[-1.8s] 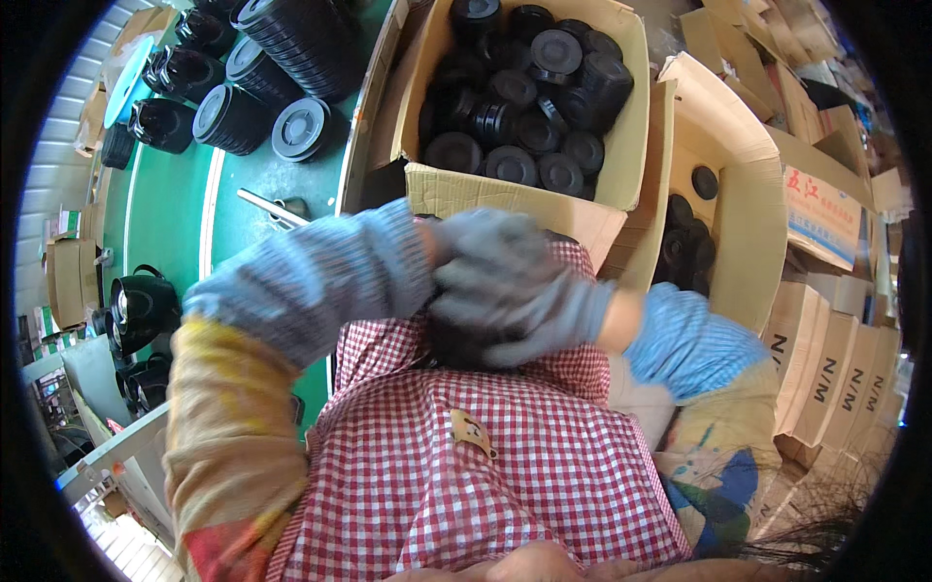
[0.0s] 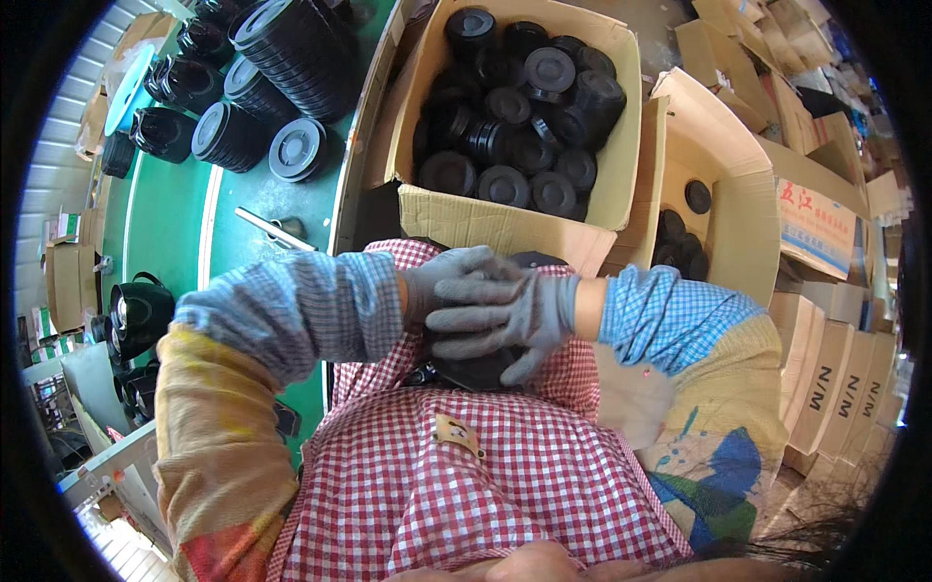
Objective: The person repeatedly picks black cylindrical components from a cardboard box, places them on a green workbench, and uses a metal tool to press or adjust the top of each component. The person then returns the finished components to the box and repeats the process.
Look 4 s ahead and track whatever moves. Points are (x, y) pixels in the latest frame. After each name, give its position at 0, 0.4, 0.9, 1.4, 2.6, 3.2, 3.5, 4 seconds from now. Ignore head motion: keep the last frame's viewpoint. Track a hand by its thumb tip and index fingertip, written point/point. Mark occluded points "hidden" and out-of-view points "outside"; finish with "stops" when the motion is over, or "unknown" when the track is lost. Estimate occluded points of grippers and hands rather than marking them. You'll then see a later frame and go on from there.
black thermos jug body: (469, 364) (443, 353) (461, 353) (441, 376) (465, 355) (483, 388) (481, 389) (491, 365)
black round base cap: (481, 338) (451, 330) (475, 299) (440, 355) (472, 271) (501, 326) (497, 331) (523, 309)
left hand: (503, 311)/(536, 293) (515, 278)/(519, 269) (397, 310)/(411, 295) (437, 328)/(453, 304) (445, 363)/(446, 267) (495, 378)/(505, 320) (483, 390)/(500, 345) (436, 352)/(453, 293)
right hand: (502, 377)/(448, 357) (459, 366)/(433, 299) (516, 252)/(497, 244) (446, 348)/(439, 290) (516, 288)/(514, 241) (489, 379)/(522, 314) (495, 393)/(520, 329) (529, 399)/(555, 318)

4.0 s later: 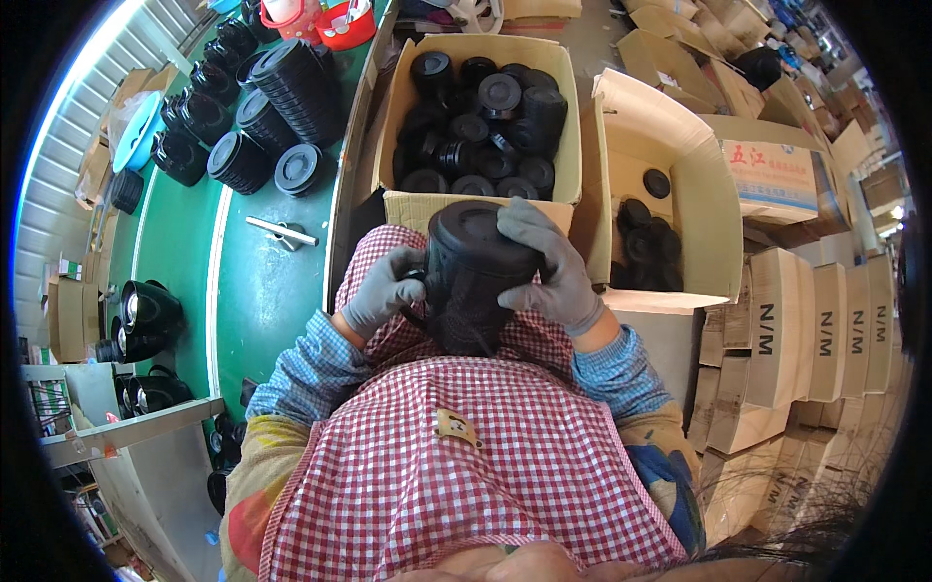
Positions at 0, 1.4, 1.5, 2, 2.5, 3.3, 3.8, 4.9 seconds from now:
black thermos jug body: (469, 298) (455, 316) (462, 311) (450, 284) (433, 302) (440, 304) (462, 273) (469, 244)
black round base cap: (485, 237) (464, 269) (472, 263) (452, 220) (207, 429) (219, 473) hidden hidden
left hand: (418, 289)/(431, 257) (379, 207)/(415, 208) (413, 213)/(450, 219) (419, 250)/(424, 186) (178, 406)/(187, 406) (176, 432)/(165, 423) (436, 265)/(451, 238) (453, 234)/(459, 215)
right hand: (502, 303)/(507, 225) (565, 223)/(516, 214) (538, 228)/(491, 224) (501, 219)/(481, 182) (483, 282)/(459, 254) (474, 279)/(464, 251) (664, 211)/(668, 208) (651, 247)/(654, 242)

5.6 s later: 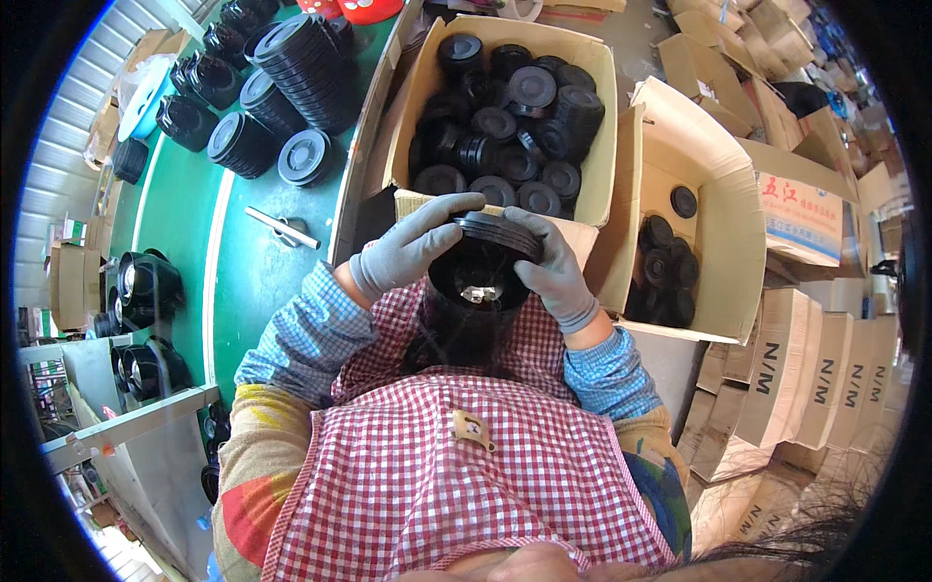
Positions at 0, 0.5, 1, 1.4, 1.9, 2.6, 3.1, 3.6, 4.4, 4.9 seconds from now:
black thermos jug body: (469, 308) (469, 308) (469, 308) (469, 308) (469, 308) (469, 308) (452, 328) (426, 327) (446, 329) (431, 321)
black round base cap: (495, 236) (471, 280) (468, 283) (457, 272) (456, 269) (461, 274) hidden hidden (461, 299) (490, 271)
left hand: (457, 229)/(481, 204) (445, 258)/(467, 259) (441, 257)/(467, 255) (455, 275)/(452, 198) (455, 269)/(447, 195) (439, 270)/(445, 217) (477, 251)/(486, 248) (518, 248)/(515, 246) (503, 270)/(520, 257) (527, 250)/(521, 246)
right hand: (519, 250)/(510, 222) (496, 261)/(484, 267) (486, 272)/(480, 272) (485, 285)/(467, 256) (482, 296)/(467, 253) (468, 313)/(457, 277) (420, 329)/(387, 272) (426, 347)/(394, 284) (466, 349)/(418, 303) (427, 345)/(391, 296)

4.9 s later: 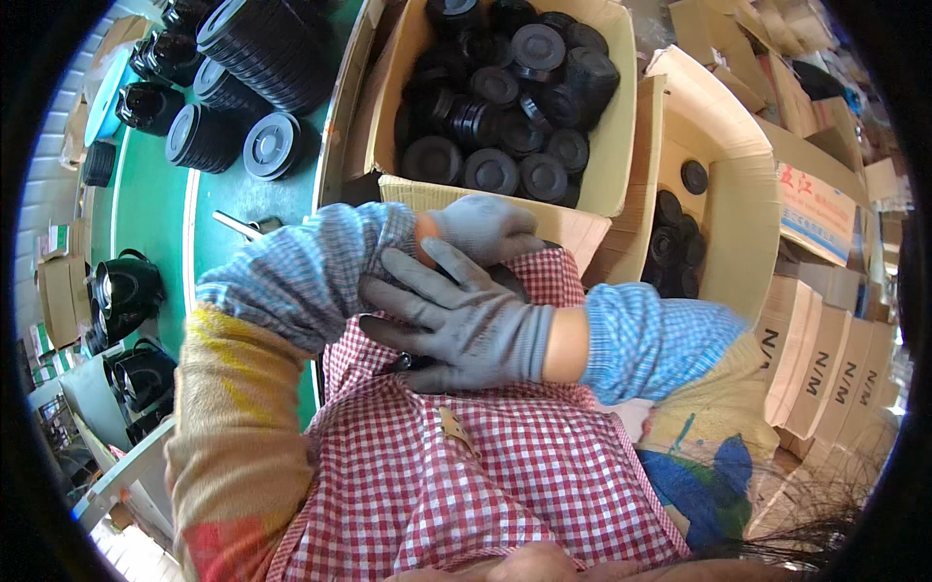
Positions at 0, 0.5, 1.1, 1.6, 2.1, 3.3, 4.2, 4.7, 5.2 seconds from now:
black thermos jug body: (430, 349) (447, 337) (409, 388) (481, 398) (503, 428) (429, 353) (388, 338) (384, 302) (417, 267)
black round base cap: (495, 288) (437, 268) (418, 289) (398, 310) (435, 334) (373, 313) (319, 377) (282, 329) (241, 263)
left hand: (538, 259)/(529, 248) (408, 341)/(423, 273) (321, 318)/(374, 293) (404, 436)/(361, 361) (408, 472)/(397, 329) (317, 383)/(315, 308) (316, 433)/(293, 403) (244, 343)/(247, 294) (253, 280)/(215, 251)
right hand: (427, 380)/(382, 327) (560, 281)/(556, 237) (478, 434)/(497, 311) (565, 327)/(513, 283) (600, 356)/(584, 285) (522, 321)/(485, 257) (431, 289)/(398, 258) (466, 256)/(429, 236) (495, 254)/(464, 237)

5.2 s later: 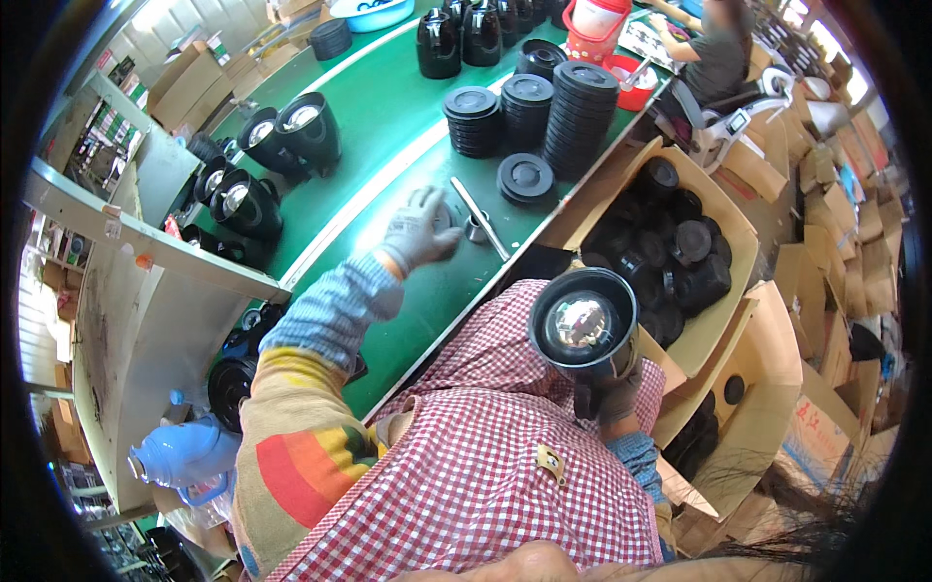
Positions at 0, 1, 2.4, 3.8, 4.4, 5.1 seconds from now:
black thermos jug body: (585, 329) (292, 258) (301, 252) stops
black thermos jug body: (310, 131) (310, 131) (604, 290) (600, 386) stops
black round base cap: (526, 176) (526, 176) (526, 176) (525, 165) (658, 341) (621, 388)
left hand: (455, 245)/(445, 199) (309, 281)/(297, 260) (528, 293)/(529, 280) (503, 190)/(515, 165) (623, 337)/(648, 315) (618, 363)/(625, 368)
right hand: (630, 353)/(611, 332) (606, 333)/(591, 319) (675, 336)/(681, 292) (674, 352)/(680, 330) (694, 346)/(666, 321) (628, 398)/(623, 394)

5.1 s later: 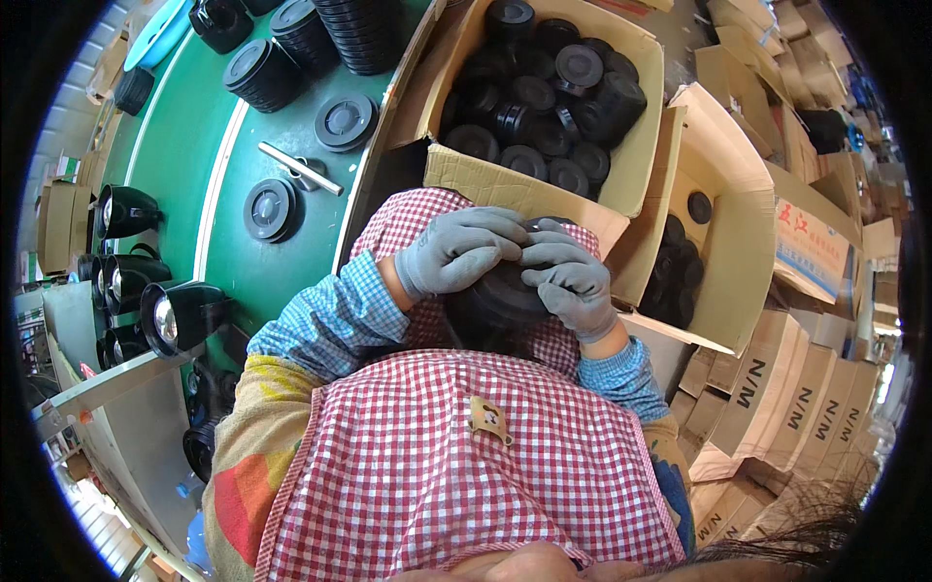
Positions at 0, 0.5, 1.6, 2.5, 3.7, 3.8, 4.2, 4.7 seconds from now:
black thermos jug body: (488, 323) (488, 323) (483, 320) (475, 319) (477, 300) (486, 313) (472, 312) (465, 323)
black round base cap: (517, 284) (512, 286) (501, 281) hidden (509, 266) (518, 270) (497, 276) (489, 283)
left hand: (497, 255)/(516, 254) (498, 260)/(514, 254) (531, 228)/(535, 219) (556, 242)/(562, 231) (532, 239)/(539, 227) (508, 250)/(534, 241) (535, 253)/(534, 244) (543, 264)/(533, 253)
right hand: (538, 289)/(531, 285) (536, 274)/(533, 280) (494, 336)/(466, 256) (472, 318)/(444, 270) (516, 323)/(483, 265) (542, 314)/(503, 251) (497, 324)/(459, 284) (484, 341)/(445, 299)

